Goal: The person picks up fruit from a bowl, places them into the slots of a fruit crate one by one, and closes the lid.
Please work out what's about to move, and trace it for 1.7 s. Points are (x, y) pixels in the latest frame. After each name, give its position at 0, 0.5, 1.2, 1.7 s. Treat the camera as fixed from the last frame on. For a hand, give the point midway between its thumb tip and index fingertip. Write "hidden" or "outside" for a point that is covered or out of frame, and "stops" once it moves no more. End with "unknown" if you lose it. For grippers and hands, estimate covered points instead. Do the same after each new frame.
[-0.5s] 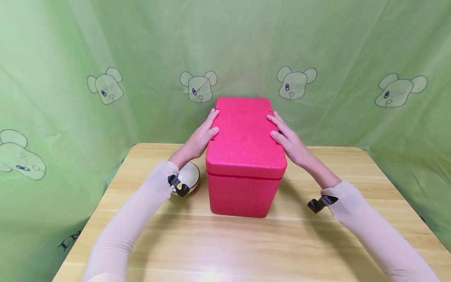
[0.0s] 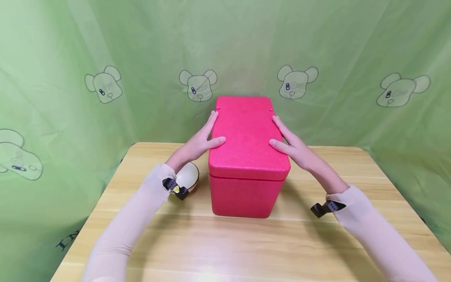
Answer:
left hand: (231, 124) (232, 124) (228, 124) (231, 115)
right hand: (283, 129) (282, 128) (282, 126) (281, 113)

